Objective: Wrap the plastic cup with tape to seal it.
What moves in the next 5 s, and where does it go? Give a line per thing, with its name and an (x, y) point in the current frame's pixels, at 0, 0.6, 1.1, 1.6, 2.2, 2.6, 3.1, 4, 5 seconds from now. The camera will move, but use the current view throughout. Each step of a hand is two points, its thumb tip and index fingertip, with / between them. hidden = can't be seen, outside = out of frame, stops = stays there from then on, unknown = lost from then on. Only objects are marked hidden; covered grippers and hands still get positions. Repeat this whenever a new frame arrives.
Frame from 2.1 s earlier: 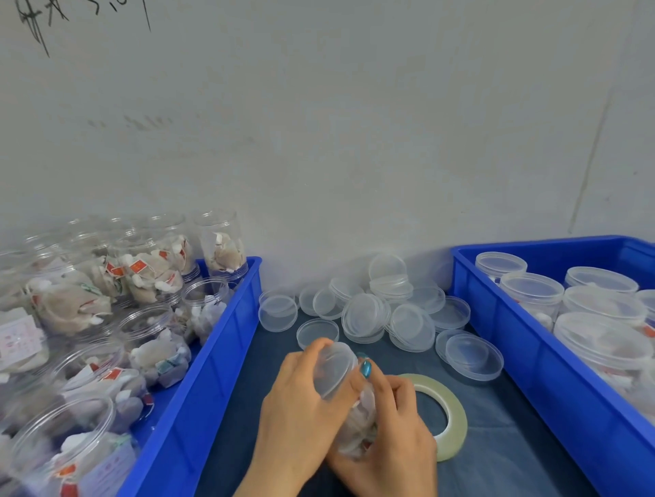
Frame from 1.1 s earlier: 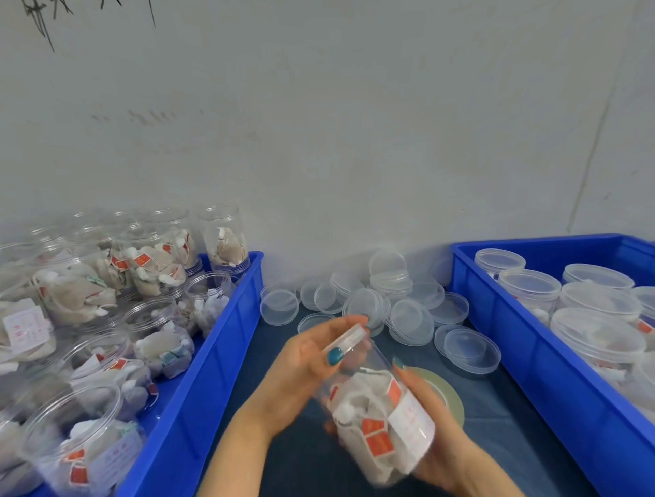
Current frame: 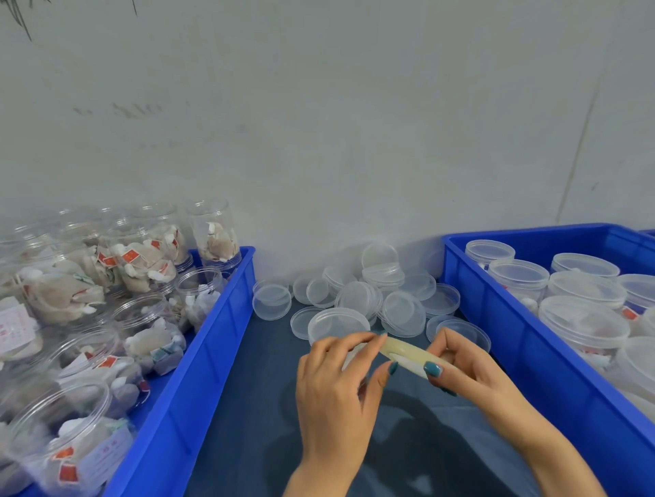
clear plastic cup of sachets: (343, 359) (343, 359) (343, 359) (343, 359) (343, 359) (343, 363) (346, 362) (348, 392) (348, 380)
translucent round lid: (339, 328) (339, 328) (339, 328) (339, 328) (339, 328) (342, 330) (346, 330) (358, 332) (360, 336)
roll of clear yellowish tape: (407, 359) (411, 352) (421, 337) (433, 342) (419, 331) (413, 330) (404, 345) (413, 354) (413, 361)
left hand: (389, 360)/(382, 330) (379, 349)/(374, 346) (333, 349)/(336, 354) (284, 360)/(288, 365) (298, 338)/(300, 339) (310, 337)/(315, 330) (367, 368)/(329, 315) (352, 353)/(359, 342) (385, 385)/(346, 315)
right hand: (428, 371)/(429, 373) (399, 380)/(415, 372) (399, 358)/(423, 371) (393, 349)/(435, 370) (381, 337)/(414, 352) (382, 337)/(405, 341) (385, 335)/(404, 355) (396, 338)/(399, 339) (390, 357)/(375, 317)

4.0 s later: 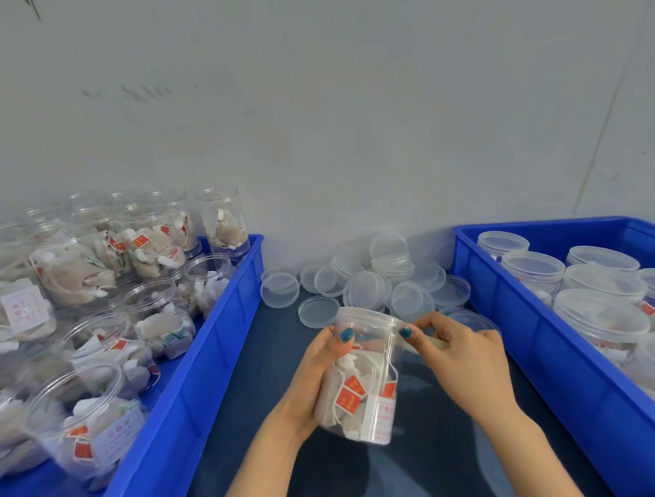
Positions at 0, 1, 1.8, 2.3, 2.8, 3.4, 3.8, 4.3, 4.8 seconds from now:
clear plastic cup of sachets: (360, 379) (360, 368) (358, 387) (359, 375) (362, 395) (356, 380) (359, 378) (359, 374) (348, 368)
translucent round lid: (370, 320) (372, 324) (377, 332) (363, 334) (363, 344) (354, 348) (353, 344) (352, 338) (342, 329)
roll of clear yellowish tape: (425, 343) (424, 351) (428, 352) (417, 348) (414, 345) (401, 339) (394, 338) (421, 332) (417, 325)
left hand: (364, 341)/(369, 331) (395, 374)/(356, 303) (379, 372)/(369, 327) (399, 367)/(356, 310) (381, 364)/(370, 331) (408, 392)/(374, 300) (387, 363)/(367, 306) (388, 350)/(367, 302) (380, 336)/(359, 291)
right hand: (408, 327)/(410, 328) (401, 345)/(387, 306) (406, 361)/(386, 328) (395, 353)/(379, 320) (394, 348)/(375, 320) (378, 363)/(366, 319) (389, 353)/(361, 316) (379, 364)/(364, 332) (379, 373)/(368, 327)

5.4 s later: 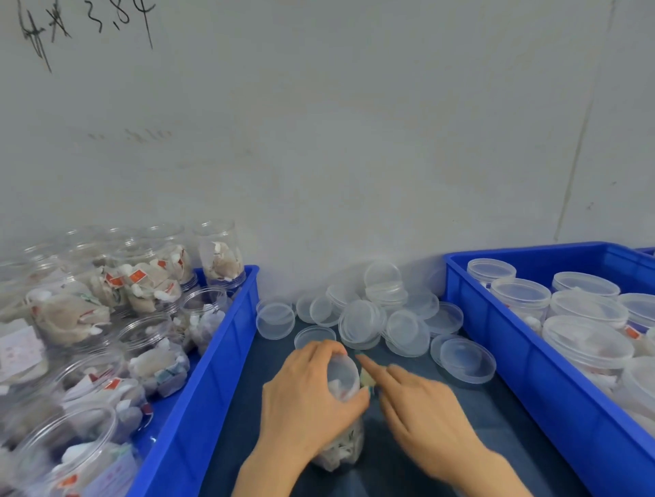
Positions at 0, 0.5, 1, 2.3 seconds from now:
clear plastic cup of sachets: (338, 418) (346, 432) (522, 321) outside
translucent round lid: (332, 377) (335, 398) (576, 276) outside
roll of clear yellowish tape: (370, 377) (407, 422) stops
left hand: (375, 387)/(347, 342) (378, 410)/(363, 359) (364, 388)/(369, 377) (350, 420)/(360, 401)
right hand: (377, 385)/(354, 345) (335, 486)/(340, 386) (537, 309)/(546, 268) (631, 324)/outside

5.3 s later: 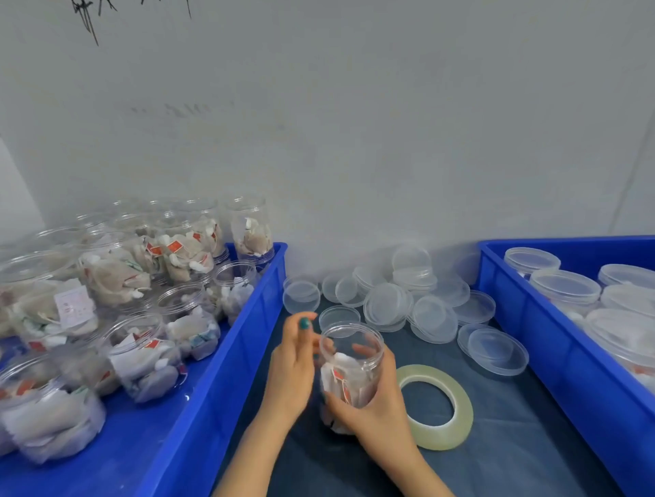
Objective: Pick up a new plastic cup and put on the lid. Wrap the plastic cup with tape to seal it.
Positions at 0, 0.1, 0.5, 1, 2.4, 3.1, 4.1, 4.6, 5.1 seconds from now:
roll of clear yellowish tape: (428, 407) (428, 407) (428, 407) (428, 407) (428, 407) (428, 407) (428, 407) (429, 396) (427, 341)
clear plastic cup of sachets: (350, 379) (345, 374) (345, 373) (355, 371) (364, 386) (375, 394) (364, 392) (357, 355) (350, 342)
translucent round lid: (339, 321) (339, 321) (341, 326) (319, 344) (373, 338) (376, 328) (360, 336) (353, 324) (347, 318)
right hand: (318, 402)/(352, 340) (317, 408)/(349, 340) (323, 406)/(352, 342) (328, 399)/(369, 338) (345, 396)/(362, 349) (371, 407)/(348, 367) (348, 406)/(354, 347) (417, 430)/(424, 411) (423, 355)/(420, 343)

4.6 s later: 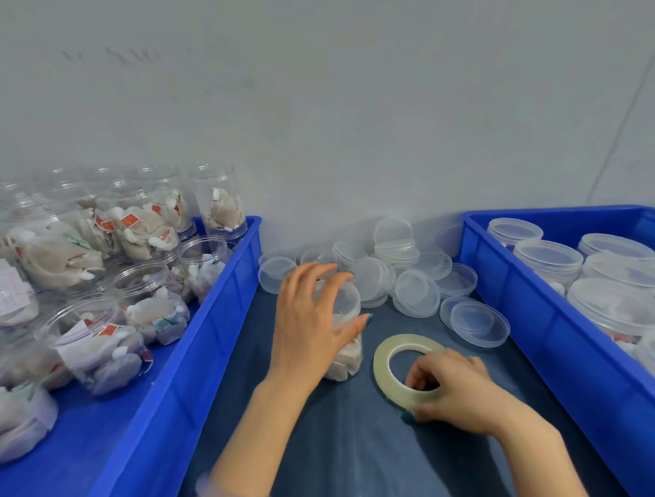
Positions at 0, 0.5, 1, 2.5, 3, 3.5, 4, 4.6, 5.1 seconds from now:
roll of clear yellowish tape: (414, 372) (414, 318) (410, 303) (413, 300) (406, 291) (380, 275) (388, 286) (391, 288) (403, 301)
clear plastic cup of sachets: (339, 336) (331, 323) (331, 323) (331, 323) (331, 323) (331, 323) (340, 309) stops
translucent round lid: (334, 301) (327, 295) (327, 295) (327, 295) (327, 295) (327, 295) (341, 283) (344, 285) (350, 280)
left hand: (362, 312)/(352, 283) (398, 312)/(401, 287) (369, 300)/(371, 284) (317, 342)/(315, 345) (314, 331)/(306, 339) (318, 319)/(310, 322) (324, 319)/(299, 306) (374, 324)/(320, 273) (379, 317)/(335, 273)
right hand: (401, 407)/(408, 387) (410, 332)/(406, 319) (387, 338)/(385, 312) (370, 321)/(387, 311) (363, 315)/(378, 301) (351, 300)/(357, 282) (351, 305)/(371, 288) (378, 299)/(374, 285) (387, 300)/(384, 284)

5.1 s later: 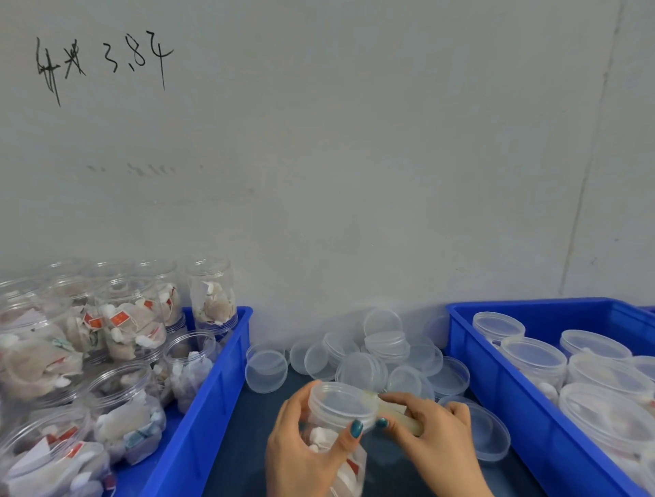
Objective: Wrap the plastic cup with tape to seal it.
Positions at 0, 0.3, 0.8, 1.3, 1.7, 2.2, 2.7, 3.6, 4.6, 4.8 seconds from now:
roll of clear yellowish tape: (397, 415) (391, 430) (398, 420) (397, 426) (393, 425) (407, 437) (394, 427) (404, 426) (369, 437) (383, 425)
clear plastic cup of sachets: (338, 448) (334, 452) (347, 443) (353, 452) (332, 464) (338, 466) (336, 442) hidden (320, 465) (324, 463)
translucent round lid: (343, 404) (342, 415) (357, 401) (353, 414) (340, 411) (350, 418) (345, 399) hidden (316, 433) (321, 438)
left hand: (373, 438)/(326, 381) (351, 434)/(327, 404) (345, 415)/(329, 382) (393, 458)/(350, 392) (367, 460)/(330, 395) (344, 459)/(331, 397) (386, 451)/(323, 362) unknown
right hand: (380, 414)/(376, 390) (357, 430)/(348, 400) (356, 432)/(354, 390) (360, 438)/(356, 399) (384, 426)/(365, 391) (372, 435)/(356, 393) (365, 433)/(357, 384) (374, 425)/(360, 396) (349, 441)/(328, 402) (348, 432)/(326, 388)

